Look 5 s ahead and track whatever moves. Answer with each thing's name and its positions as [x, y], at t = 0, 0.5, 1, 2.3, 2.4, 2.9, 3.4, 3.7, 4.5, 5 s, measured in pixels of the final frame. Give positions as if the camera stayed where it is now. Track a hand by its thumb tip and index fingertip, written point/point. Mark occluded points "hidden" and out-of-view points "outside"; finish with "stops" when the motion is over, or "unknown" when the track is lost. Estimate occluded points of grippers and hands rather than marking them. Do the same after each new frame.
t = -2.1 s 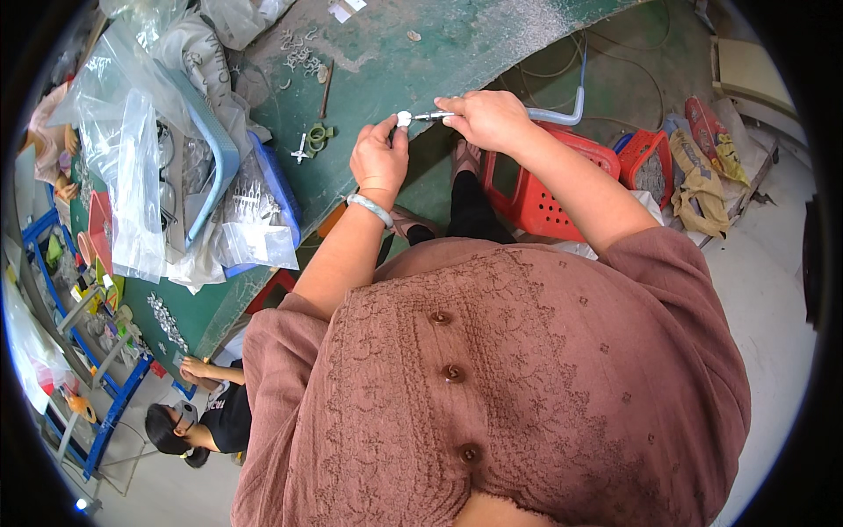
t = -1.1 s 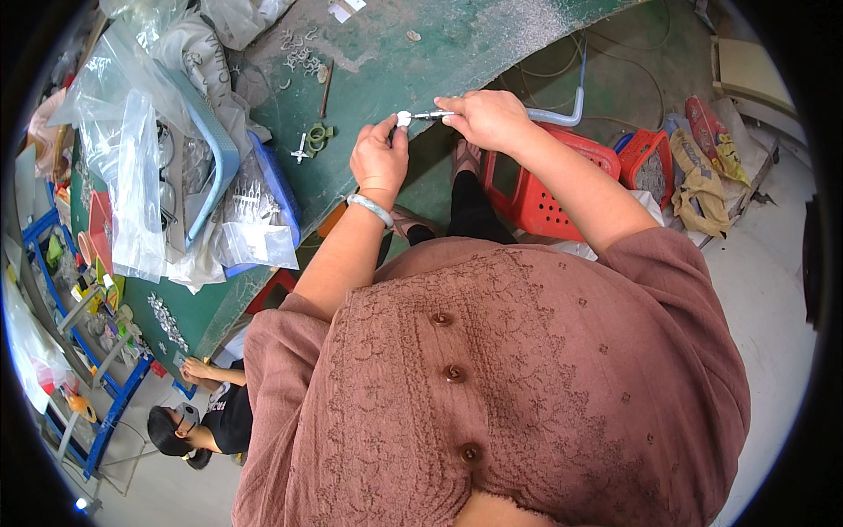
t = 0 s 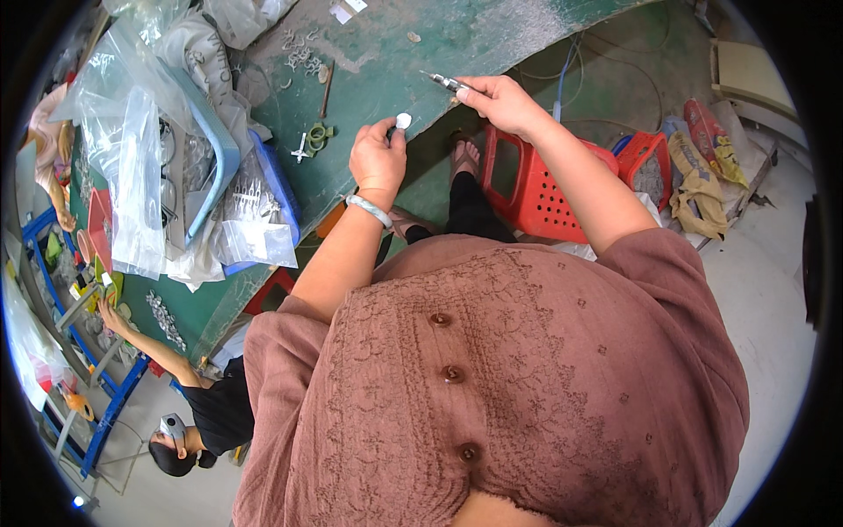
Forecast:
metal rotary grinder pen with hose: [461, 88] [479, 76] [476, 78] [531, 2] [530, 4] [511, 39] [498, 26] [493, 29] [482, 36] [483, 42]
small silver metal disc: [403, 121] [404, 121] [406, 122] [401, 11] [399, 20] [374, 133] hidden hidden hidden hidden
small silver metal disc: hidden hidden hidden hidden hidden hidden [408, 94] [436, 75] [451, 73] [438, 71]
small stack of silver discs: hidden hidden hidden hidden hidden hidden [411, 81] [440, 59] [451, 58] [436, 60]
left hand: [400, 132]/[394, 125] [402, 134]/[391, 122] [406, 130]/[396, 125] [389, 24]/[391, 43] [388, 35]/[388, 50] [366, 138]/[360, 143] [392, 83]/[403, 52] [422, 70]/[426, 31] [431, 57]/[447, 37] [426, 55]/[427, 37]
right hand: [456, 95]/[452, 87] [465, 86]/[470, 94] [464, 96]/[467, 94] [510, 23]/[508, 19] [510, 26]/[507, 21] [492, 58]/[495, 54] [479, 49]/[478, 43] [472, 51]/[471, 48] [460, 56]/[462, 56] [462, 62]/[467, 66]

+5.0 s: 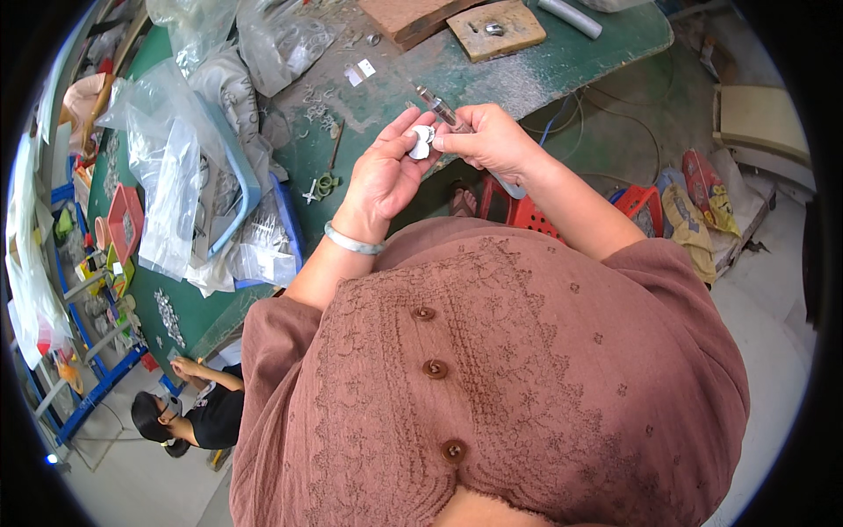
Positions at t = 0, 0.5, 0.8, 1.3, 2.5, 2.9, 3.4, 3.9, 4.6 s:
metal rotary grinder pen with hose: [456, 123] [456, 124] [440, 146] [443, 160] stops
small silver metal disc: [420, 145] [432, 145] [423, 166] [402, 171] stops
small stack of silver discs: [421, 133] [402, 151] hidden hidden hidden hidden hidden hidden hidden
left hand: [412, 131]/[417, 111] [406, 130]/[410, 123] [415, 167]/[416, 170] [393, 180]/[386, 176] [404, 179]/[397, 174] stops
right hand: [436, 140]/[442, 142] [437, 145]/[449, 146] [431, 165]/[438, 163] [441, 166]/[447, 161] [443, 173]/[438, 160] stops

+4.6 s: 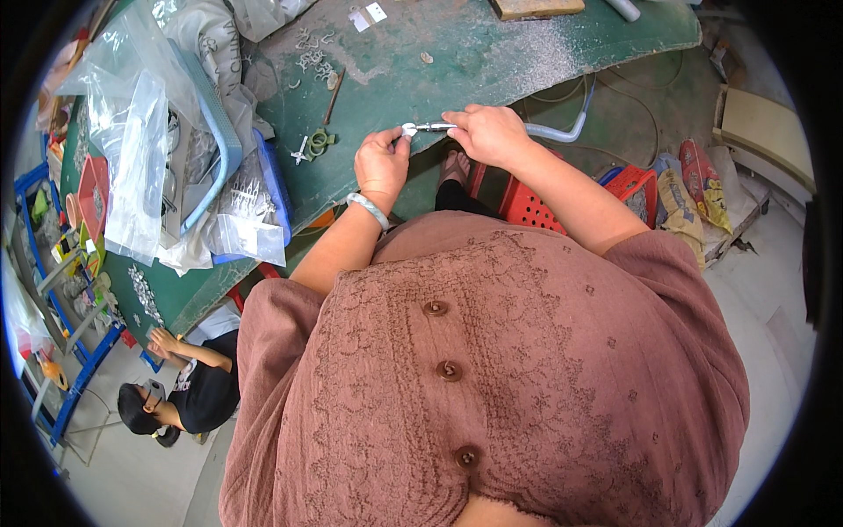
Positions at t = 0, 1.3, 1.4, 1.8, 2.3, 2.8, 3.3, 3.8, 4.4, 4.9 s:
metal rotary grinder pen with hose: [452, 126] [468, 108] [468, 107] [470, 109] [492, 84] [503, 102] [506, 102] [523, 87] [519, 78] [496, 89]
small silver metal disc: [408, 129] [407, 131] [405, 132] [399, 144] hidden hidden hidden hidden hidden hidden
small silver metal disc: hidden hidden hidden hidden [411, 147] [453, 124] [472, 123] [490, 107] [483, 100] [469, 114]
small stack of silver discs: hidden hidden hidden hidden [408, 132] [448, 110] [460, 110] [433, 130] [441, 135] hidden
left hand: [407, 139]/[397, 133] [406, 131]/[398, 136] [403, 130]/[399, 137] [382, 136]/[383, 138] [397, 141]/[405, 106] [428, 114]/[439, 86] [454, 111]/[459, 85] [428, 109]/[444, 83] [447, 100]/[464, 94] [463, 106]/[467, 100]
right hand: [455, 133]/[449, 120] [461, 113]/[464, 117] [462, 112]/[465, 116] [463, 112]/[467, 122] [487, 85]/[478, 94] [480, 121]/[480, 116] [484, 120]/[488, 119] [500, 104]/[503, 105] [496, 99]/[498, 99] [477, 107]/[485, 112]

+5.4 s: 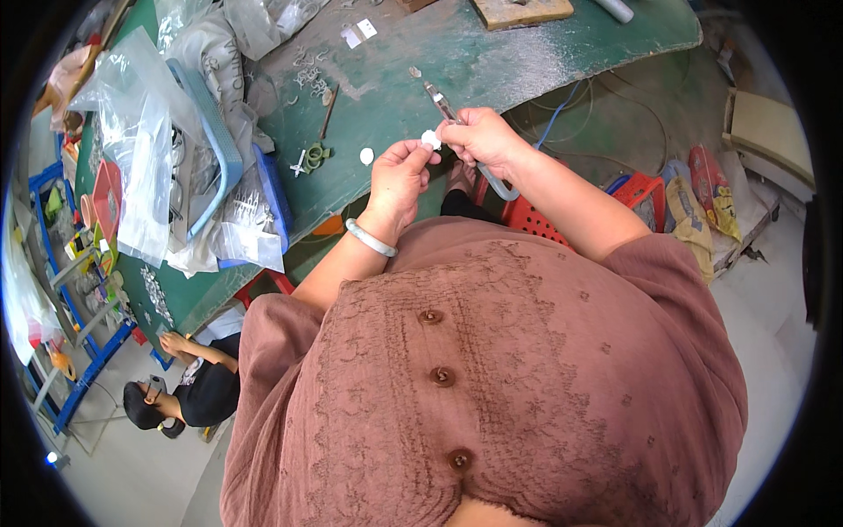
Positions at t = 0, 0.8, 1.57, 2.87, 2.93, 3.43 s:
metal rotary grinder pen with hose: [453, 121] [446, 134] stops
small silver metal disc: [431, 140] [399, 130] [399, 130] [398, 130] hidden hidden
left hand: [426, 145]/[429, 147] [398, 141]/[390, 131] stops

